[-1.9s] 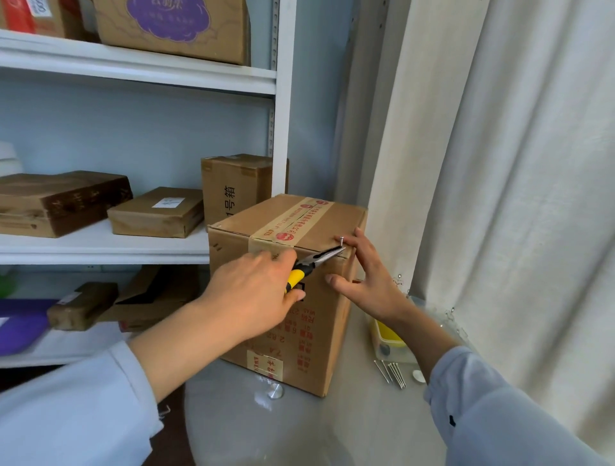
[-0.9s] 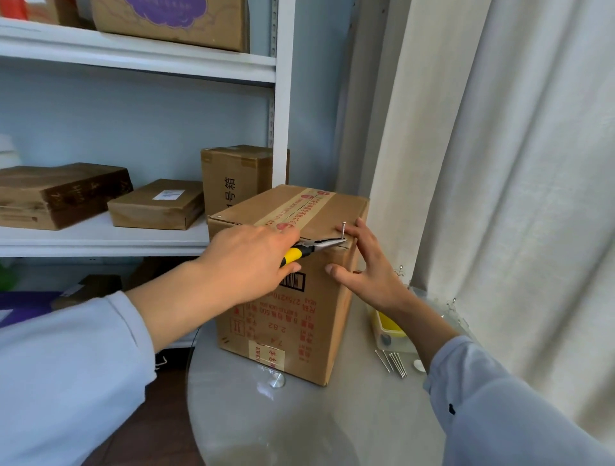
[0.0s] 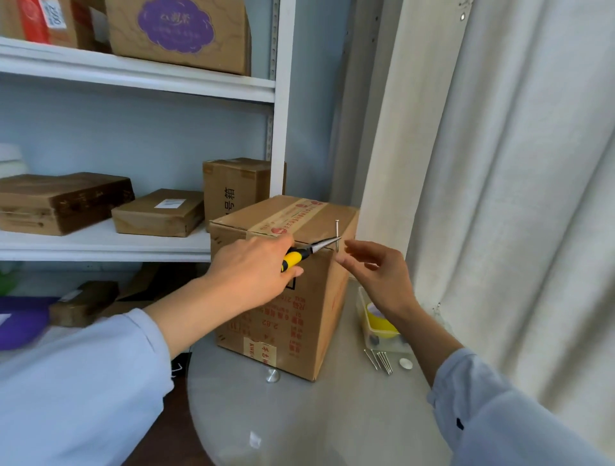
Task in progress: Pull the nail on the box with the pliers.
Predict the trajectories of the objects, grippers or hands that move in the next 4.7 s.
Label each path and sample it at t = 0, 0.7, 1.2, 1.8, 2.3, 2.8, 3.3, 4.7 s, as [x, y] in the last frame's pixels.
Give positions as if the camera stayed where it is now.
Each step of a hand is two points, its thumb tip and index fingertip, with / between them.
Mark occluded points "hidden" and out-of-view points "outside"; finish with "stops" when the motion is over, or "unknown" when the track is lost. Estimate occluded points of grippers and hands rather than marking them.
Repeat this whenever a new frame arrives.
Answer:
yellow and black needle-nose pliers: [301, 254] [323, 295] [334, 360] [338, 387] [317, 369] [262, 226] [275, 235] [270, 238]
large cardboard box with red print: [283, 283] [283, 283] [283, 283] [283, 283] [283, 283] [277, 284] [275, 285] [265, 283]
long silver nail: [337, 235] [386, 270] [372, 359] [369, 358] [343, 365] stops
left hand: [305, 262]/[293, 240] [328, 309]/[308, 304] [333, 372]/[316, 366] [331, 394]/[318, 391] [320, 382]/[304, 370] [255, 238]/[254, 212] [265, 243]/[261, 223] [250, 252]/[268, 231]
right hand: [334, 255]/[342, 238] [375, 273]/[374, 276] [370, 375]/[377, 382] [370, 364]/[379, 369] [376, 308]/[380, 323] [325, 241]/[322, 239] [326, 248]/[320, 236] [299, 265]/[314, 229]

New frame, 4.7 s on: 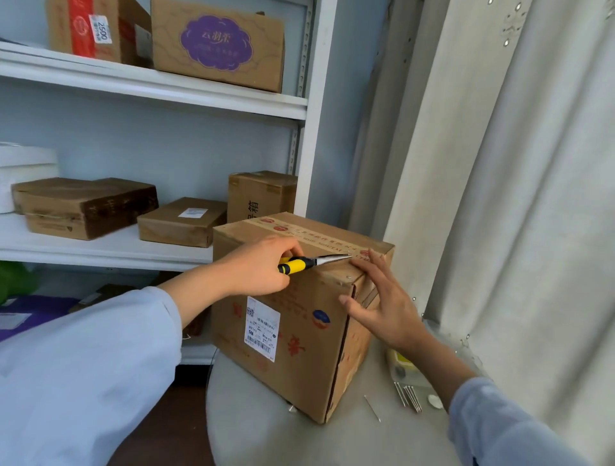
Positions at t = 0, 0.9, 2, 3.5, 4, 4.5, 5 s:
yellow and black needle-nose pliers: [306, 263] [328, 278] [344, 271] [343, 279] [348, 287] [350, 288] [353, 295]
left hand: [285, 276]/[304, 255] [311, 288]/[328, 267] [332, 279]/[341, 267] [337, 283]/[336, 270] [336, 283]/[337, 267] [330, 288]/[337, 273] [337, 302]/[337, 283]
right hand: [335, 294]/[350, 255] [358, 298]/[368, 256] [351, 300]/[380, 247] [349, 297]/[372, 253] stops

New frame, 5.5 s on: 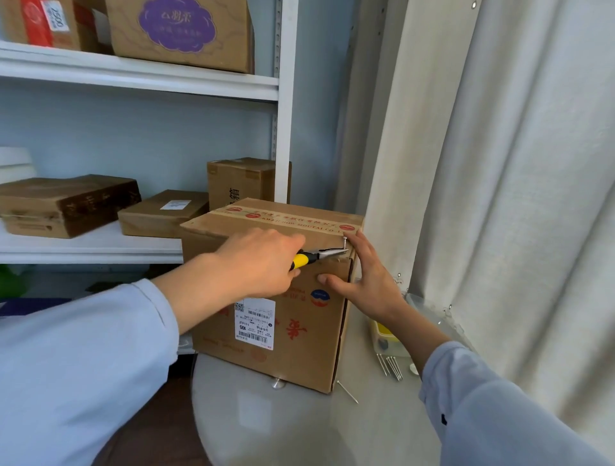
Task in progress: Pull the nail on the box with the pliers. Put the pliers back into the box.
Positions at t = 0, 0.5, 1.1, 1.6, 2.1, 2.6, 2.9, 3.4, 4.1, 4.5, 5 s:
yellow and black needle-nose pliers: [307, 258] [307, 256] [312, 264] [321, 291] [329, 291] [335, 374] [321, 383] [314, 379] stops
long silver nail: [347, 392] [347, 392] [347, 392] [347, 392] [347, 392] [347, 392] [347, 392] [354, 377] hidden hidden hidden
long silver nail: [345, 245] [343, 237] [348, 243] [370, 271] [362, 273] [373, 370] [365, 372] [363, 367] hidden hidden hidden
left hand: [303, 263]/[298, 248] [305, 264]/[295, 251] [308, 276]/[298, 259] [317, 303]/[308, 285] [327, 303]/[317, 288] [342, 382]/[323, 379] [320, 402]/[306, 381] [327, 389]/[319, 364] [371, 384]/[372, 365] stops
right hand: [317, 272]/[342, 227] [317, 273]/[341, 229] [348, 248]/[346, 246] [366, 275]/[362, 286] [360, 277]/[357, 287] [375, 377]/[382, 380] [367, 373]/[378, 373] [357, 377]/[364, 374] [368, 372]/[392, 357] [374, 368]/[387, 355] [375, 373]/[382, 363]

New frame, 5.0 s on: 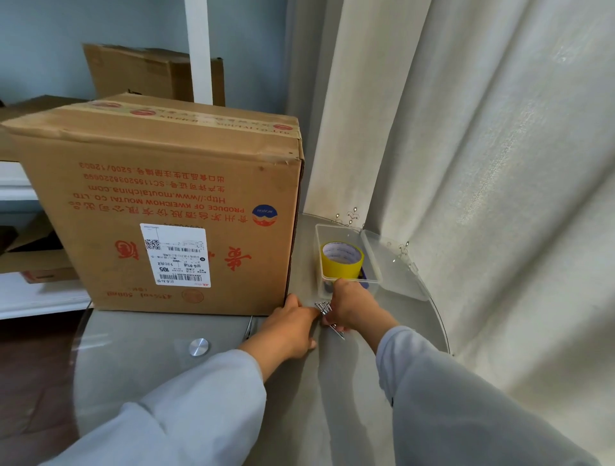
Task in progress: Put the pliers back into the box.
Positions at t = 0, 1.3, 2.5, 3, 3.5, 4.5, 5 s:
yellow and black needle-nose pliers: [248, 334] hidden [258, 382] [274, 335] [274, 358] [362, 256] [346, 263]
bunch of silver nails: [327, 314] [355, 264] [344, 309] stops
roll of yellow tape: [341, 260] [341, 260] [327, 280] [319, 253] [349, 303] [342, 347] [342, 347]
left hand: [317, 339]/[320, 313] [323, 300]/[328, 303] [273, 384]/[239, 345] [307, 328]/[272, 338] [309, 359]/[267, 356] [331, 252]/[338, 260] [321, 286]/[318, 279]
right hand: [321, 323]/[330, 311] [353, 262]/[353, 265] [341, 290]/[330, 272] [340, 251]/[334, 240] [356, 290]/[354, 287] [375, 262]/[369, 269] [360, 263]/[365, 266]

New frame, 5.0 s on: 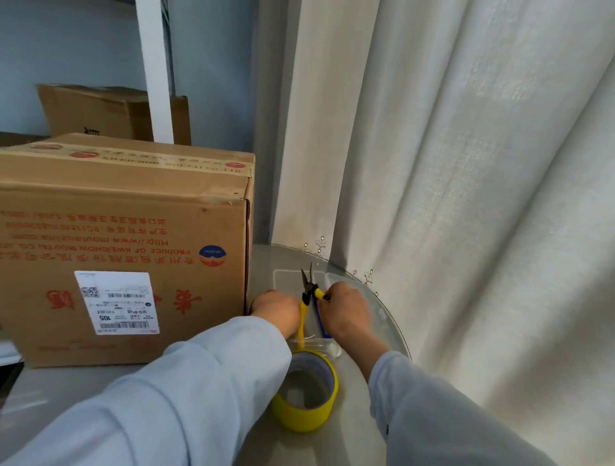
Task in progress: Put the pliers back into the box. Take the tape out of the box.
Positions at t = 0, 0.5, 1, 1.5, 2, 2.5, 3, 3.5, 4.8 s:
yellow and black needle-nose pliers: [309, 296] [310, 300] [295, 328] stops
roll of yellow tape: [304, 390] [304, 390] [304, 390] [304, 390] [291, 404] [271, 407] [262, 408] [235, 386] [229, 362]
orange and black utility knife: [285, 326] [290, 320] [297, 311] [315, 348] [346, 429] outside stops
left hand: [284, 322]/[283, 314] [296, 312]/[286, 301] [287, 314]/[281, 317] [276, 353]/[289, 348] [271, 408]/[276, 405] [243, 385]/[257, 380] [203, 390]/[218, 381] [200, 345]/[216, 365] [199, 364]/[208, 338]
right hand: [323, 296]/[329, 299] [324, 298]/[329, 294] [315, 303]/[310, 314] [305, 320]/[316, 322] [339, 390]/[357, 392] [301, 351]/[296, 354] [300, 380]/[296, 366] [278, 358]/[267, 332] [247, 329]/[244, 330]

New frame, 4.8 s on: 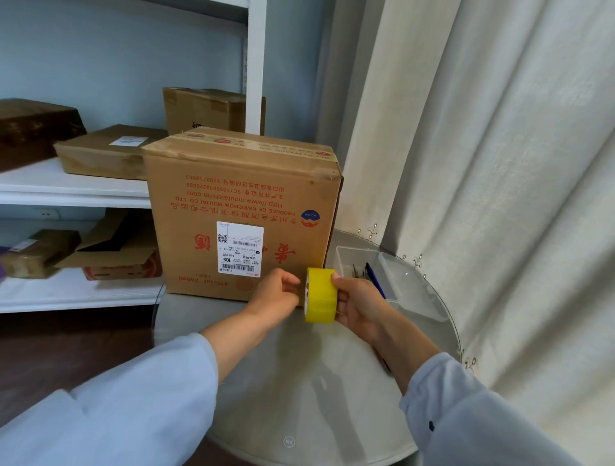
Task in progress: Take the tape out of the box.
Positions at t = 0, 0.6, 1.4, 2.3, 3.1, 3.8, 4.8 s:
roll of yellow tape: [321, 295] [320, 291] [314, 318] [312, 327] stops
left hand: [294, 298]/[299, 282] [302, 308]/[304, 305] [294, 301]/[301, 299] [295, 303]/[315, 295] [298, 316]/[308, 300] [288, 312]/[306, 300] [295, 310]/[310, 297]
right hand: [329, 278]/[322, 282] [332, 279]/[321, 283] [317, 298]/[306, 304] [312, 298]/[301, 308] [312, 301]/[303, 310] [306, 313]/[293, 314] [320, 322]/[298, 318]

